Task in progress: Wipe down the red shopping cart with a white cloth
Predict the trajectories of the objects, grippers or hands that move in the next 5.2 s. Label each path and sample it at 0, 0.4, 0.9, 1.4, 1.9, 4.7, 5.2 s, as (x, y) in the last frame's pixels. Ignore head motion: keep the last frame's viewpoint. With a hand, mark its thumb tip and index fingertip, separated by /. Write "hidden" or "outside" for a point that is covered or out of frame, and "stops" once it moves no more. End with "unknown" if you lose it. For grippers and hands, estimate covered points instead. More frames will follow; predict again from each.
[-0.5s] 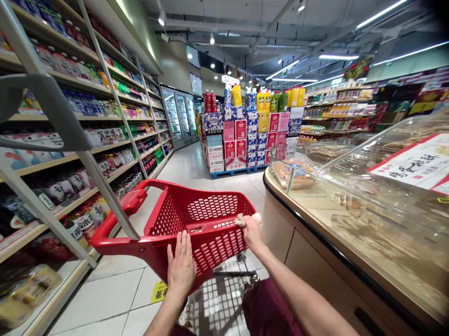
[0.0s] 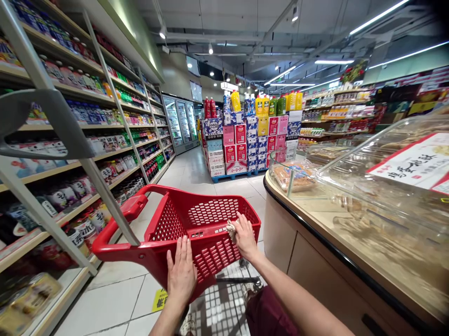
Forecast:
white cloth: (232, 229) (252, 221) (250, 221) (249, 221) (247, 221) (226, 229) (229, 227)
right hand: (238, 233)/(232, 223) (251, 223)/(244, 217) (257, 233)/(250, 221) (254, 224)/(248, 217) (248, 229)/(239, 223) (232, 232)/(225, 231) (238, 234)/(230, 229)

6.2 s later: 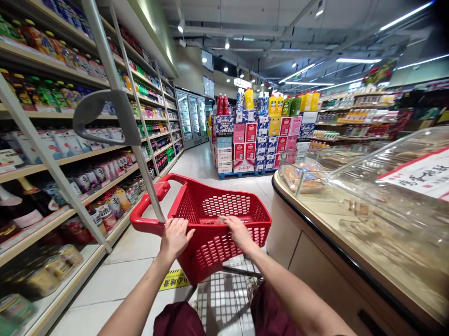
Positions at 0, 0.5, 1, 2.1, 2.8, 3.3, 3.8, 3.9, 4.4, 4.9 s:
red shopping cart: (209, 224) (214, 220) (214, 218) (212, 217) (213, 218) (213, 217) (214, 215) (214, 214) (216, 218) (216, 218)
white cloth: (222, 219) (259, 212) (241, 213) (244, 209) (256, 209) (235, 211) (229, 215) (225, 209) (205, 212) (208, 213)
left hand: (192, 230)/(190, 227) (198, 220)/(197, 220) (202, 217)/(202, 213) (215, 227)/(217, 213) (215, 229)/(218, 213) (216, 229)/(218, 213) (229, 226)/(227, 210) (233, 223)/(233, 212) (200, 219)/(207, 213) (198, 218)/(205, 213)
right hand: (235, 225)/(225, 219) (254, 219)/(244, 212) (256, 220)/(246, 211) (255, 216)/(246, 209) (260, 218)/(251, 208) (251, 220)/(242, 211) (232, 212)/(230, 203) (238, 212)/(236, 203) (238, 222)/(236, 216) (241, 223)/(237, 218)

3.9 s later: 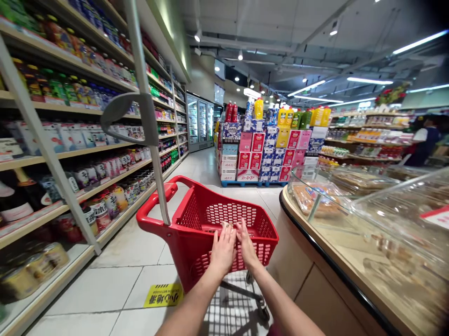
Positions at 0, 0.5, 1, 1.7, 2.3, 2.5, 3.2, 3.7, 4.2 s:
white cloth: (227, 226) (205, 228) (208, 230) (212, 231) (191, 226) (220, 232) (210, 229) (228, 227) (237, 230)
left hand: (235, 244)/(236, 231) (199, 237)/(207, 229) (196, 235)/(205, 229) (199, 239)/(208, 232) (189, 235)/(197, 226) (205, 239)/(214, 233) (204, 244)/(207, 226) stops
right hand: (242, 232)/(241, 220) (240, 243)/(239, 234) (244, 245)/(240, 237) (246, 245)/(241, 237) (248, 245)/(244, 237) (249, 246)/(244, 238) (210, 242)/(209, 227) (234, 235)/(227, 224) (252, 235)/(244, 228)

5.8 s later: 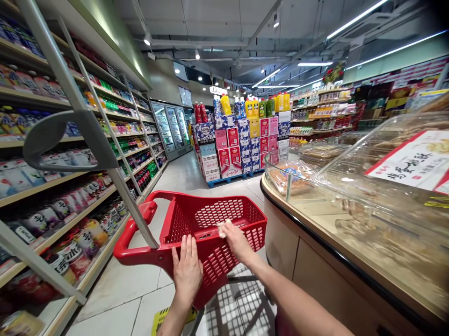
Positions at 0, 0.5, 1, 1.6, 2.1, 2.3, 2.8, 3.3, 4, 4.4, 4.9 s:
white cloth: (224, 229) (240, 223) (229, 225) (227, 246) (250, 239) (259, 230) (253, 241) (212, 240) (163, 248) (212, 244) (230, 247)
left hand: (197, 258)/(195, 238) (197, 259)/(196, 237) (192, 260)/(189, 238) (190, 263)/(188, 241) (190, 263)/(187, 241) (190, 262)/(186, 241) (190, 263)/(187, 242) (187, 270)/(187, 246) (148, 277)/(151, 252) (178, 264)/(180, 241) (187, 263)/(188, 241)
right hand: (235, 232)/(227, 225) (236, 229)/(228, 223) (226, 232)/(219, 224) (227, 253)/(220, 252) (254, 241)/(249, 242) (260, 237)/(255, 237) (255, 241)/(250, 242) (221, 255)/(214, 256) (173, 266)/(167, 270) (215, 252)/(208, 253) (235, 243)/(228, 245)

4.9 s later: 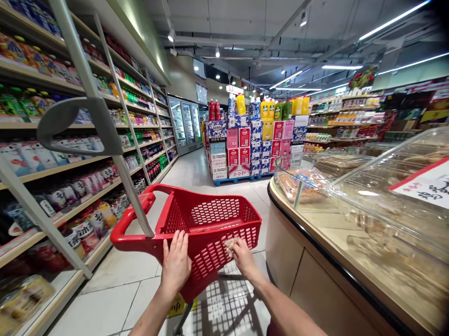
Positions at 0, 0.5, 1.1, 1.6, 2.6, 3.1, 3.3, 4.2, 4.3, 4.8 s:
red shopping cart: (199, 232) (198, 231) (197, 232) (202, 232) (187, 229) (197, 225) (199, 226) (213, 224) (213, 224) (211, 219)
white cloth: (229, 245) (245, 218) (255, 236) (219, 225) (221, 175) (217, 207) (211, 208) (212, 224) (209, 227) (233, 205)
left hand: (185, 254)/(188, 233) (185, 253)/(188, 234) (187, 253)/(188, 234) (176, 256)/(179, 236) (209, 238)/(212, 219) (196, 224)/(189, 212) (189, 225)/(185, 212) (214, 218)/(217, 212) (212, 216)/(215, 209) (198, 213)/(197, 203)
right hand: (234, 242)/(227, 243) (250, 234)/(244, 232) (262, 236)/(258, 235) (219, 233)/(211, 229) (221, 186)/(218, 182) (217, 219)/(208, 219) (217, 218)/(208, 215) (217, 195)/(216, 190) (219, 199)/(218, 192) (237, 204)/(230, 197)

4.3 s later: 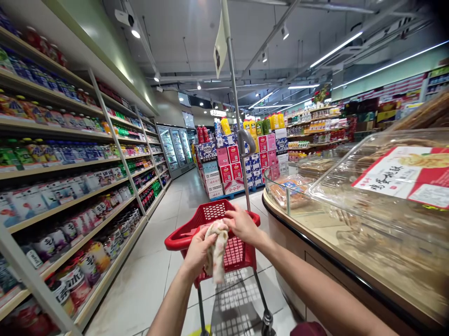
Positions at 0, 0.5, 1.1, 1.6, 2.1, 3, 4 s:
red shopping cart: (221, 241) (218, 238) (220, 239) (222, 237) (223, 238) (220, 236) (212, 245)
white cloth: (217, 245) (235, 221) (218, 222) (238, 219) (248, 218) (223, 221) (195, 229)
left hand: (219, 233)/(220, 226) (204, 234)/(202, 224) (212, 241)/(208, 228) (206, 246)/(205, 229) (203, 252)/(204, 231) (222, 230)/(218, 217) (201, 233)/(204, 228)
right hand: (222, 217)/(220, 211) (239, 220)/(232, 214) (230, 238)/(219, 230) (245, 231)/(234, 224) (246, 227)/(236, 219) (240, 227)/(234, 211) (236, 237)/(231, 225)

